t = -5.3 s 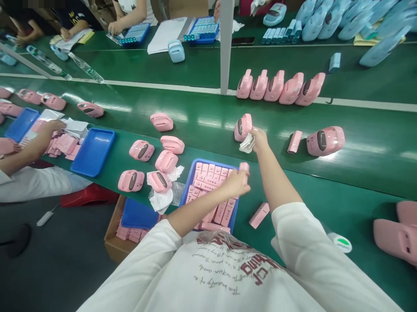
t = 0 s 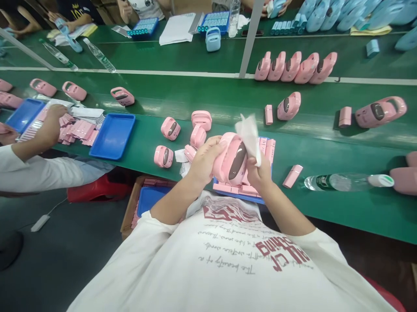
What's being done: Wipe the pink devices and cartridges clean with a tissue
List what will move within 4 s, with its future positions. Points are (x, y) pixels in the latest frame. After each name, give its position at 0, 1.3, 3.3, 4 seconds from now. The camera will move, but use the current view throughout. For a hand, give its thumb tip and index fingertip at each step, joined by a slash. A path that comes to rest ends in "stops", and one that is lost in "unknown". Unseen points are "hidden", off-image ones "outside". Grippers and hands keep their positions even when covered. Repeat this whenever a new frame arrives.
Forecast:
white tissue: (249, 136) (231, 155) (252, 137) (246, 158)
pink device with handle: (231, 159) (234, 179) (244, 171) (235, 169)
left hand: (228, 142)/(230, 144) (239, 157)/(240, 159) (237, 156)/(238, 159) (230, 159)/(233, 158)
right hand: (246, 167)/(241, 146) (240, 170)/(220, 156) (279, 145)/(244, 145) (244, 165)/(245, 167)

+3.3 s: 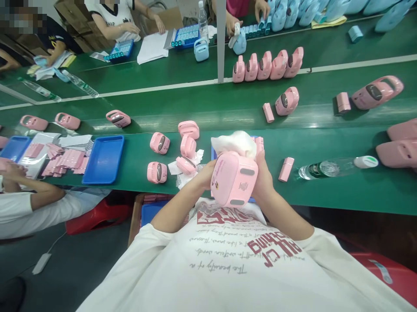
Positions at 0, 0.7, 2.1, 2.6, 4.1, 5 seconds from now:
white tissue: (235, 144) (236, 162) (300, 152) (265, 162) (227, 164) (232, 190)
pink device with handle: (233, 179) (226, 176) (285, 142) stops
pink cartridge: hidden hidden (238, 156) (239, 147) (222, 191) (233, 164)
left hand: (227, 162)/(228, 164) (220, 165)/(224, 164) (232, 155)/(229, 154) (229, 153)/(231, 141) (241, 178)/(239, 176) (227, 154)/(239, 160)
right hand: (259, 148)/(229, 151) (234, 169)/(237, 170) (304, 152)/(297, 156) (276, 152)/(271, 151) (235, 182)/(222, 176) (245, 198)/(234, 194)

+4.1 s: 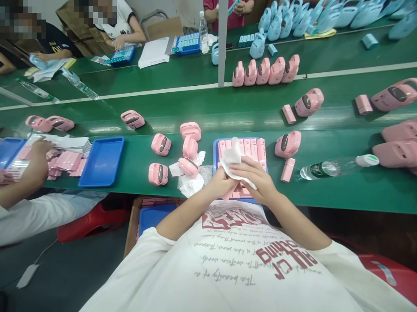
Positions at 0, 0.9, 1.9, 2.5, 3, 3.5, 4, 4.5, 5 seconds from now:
white tissue: (233, 162) (238, 188) (286, 185) (273, 178) (243, 158) (262, 151) (263, 173) (273, 166) (235, 170)
pink cartridge: (229, 189) (238, 165) (274, 165) stops
pink cartridge: hidden hidden (234, 153) (225, 164) (239, 181) (239, 171) (237, 171) (235, 171) (272, 184)
left hand: (247, 176)/(245, 175) (232, 153)/(243, 160) (233, 155)/(231, 148) (220, 142)/(237, 145) (243, 158)/(249, 162) (235, 147)/(253, 157) (234, 149)/(251, 153) (235, 151)/(250, 157) unknown
right hand: (242, 180)/(228, 174) (252, 197)/(241, 192) (278, 170)/(283, 173) (276, 165)/(270, 165) (250, 164)/(246, 147) (272, 158)/(262, 150) (271, 160)/(265, 159) (281, 160)/(280, 153) (238, 192)/(232, 175)

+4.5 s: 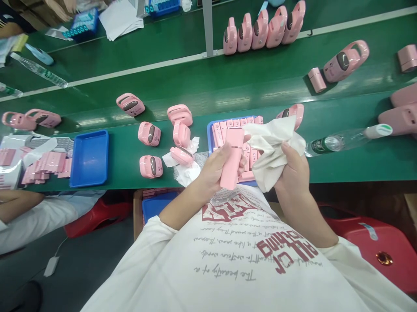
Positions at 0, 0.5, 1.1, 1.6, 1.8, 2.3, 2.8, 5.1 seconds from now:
white tissue: (274, 149) (232, 156) (293, 184) (293, 154) (286, 131) (258, 96) hidden (200, 135)
pink device with handle: (291, 115) (291, 115) (291, 115) (291, 115) (293, 114) (262, 56) (288, 69) (288, 69)
pink cartridge: (231, 159) (282, 167) (298, 170) (290, 163) stops
pink cartridge: hidden hidden (217, 156) (217, 158) (215, 156) (197, 165) (199, 158) (287, 85)
right hand: (283, 141)/(282, 133) (236, 180)/(229, 163) (294, 176)/(297, 175) (288, 152)/(293, 145) (286, 124)/(298, 116) (265, 84)/(266, 80) unknown

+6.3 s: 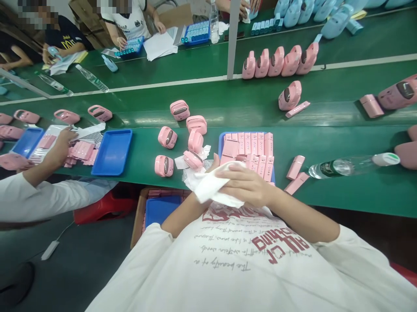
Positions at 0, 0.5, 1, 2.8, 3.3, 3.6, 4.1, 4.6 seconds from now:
white tissue: (212, 185) (268, 151) (237, 148) outside (376, 130) (353, 108) (248, 101) hidden
pink cartridge: hidden (228, 164) hidden (244, 155) (236, 136) (228, 112) (228, 107) (228, 107)
pink device with handle: (407, 154) (407, 154) (407, 154) outside (349, 122) (315, 113) (240, 100) (244, 100)
pink device with handle: (180, 110) (180, 110) (180, 110) (180, 110) (180, 110) (180, 110) (199, 90) (223, 37)
right hand: (232, 188)/(218, 185) (284, 145)/(270, 141) (246, 167)/(240, 165) outside unknown

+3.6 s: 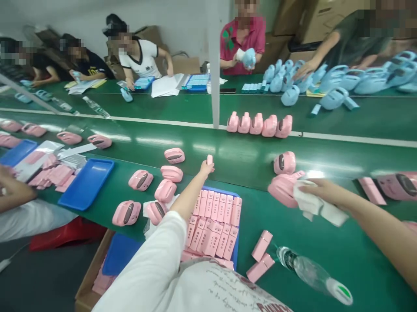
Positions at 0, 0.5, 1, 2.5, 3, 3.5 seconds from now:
white tissue: (314, 203) (225, 159) hidden (352, 267) (397, 307) outside
clear plastic bottle: (311, 273) (311, 273) (311, 273) (316, 267) (341, 300) outside
pink device with handle: (285, 189) (221, 152) (226, 153) stops
pink device with handle: (174, 155) (178, 156) (188, 150) (228, 244) (227, 251) (227, 256)
left hand: (214, 161)/(212, 162) (184, 154)/(179, 145) (184, 149)/(181, 151) (227, 264)/(237, 250) (227, 292)/(236, 251) (230, 291)/(237, 252)
right hand: (297, 187)/(297, 188) (223, 155)/(224, 154) unknown

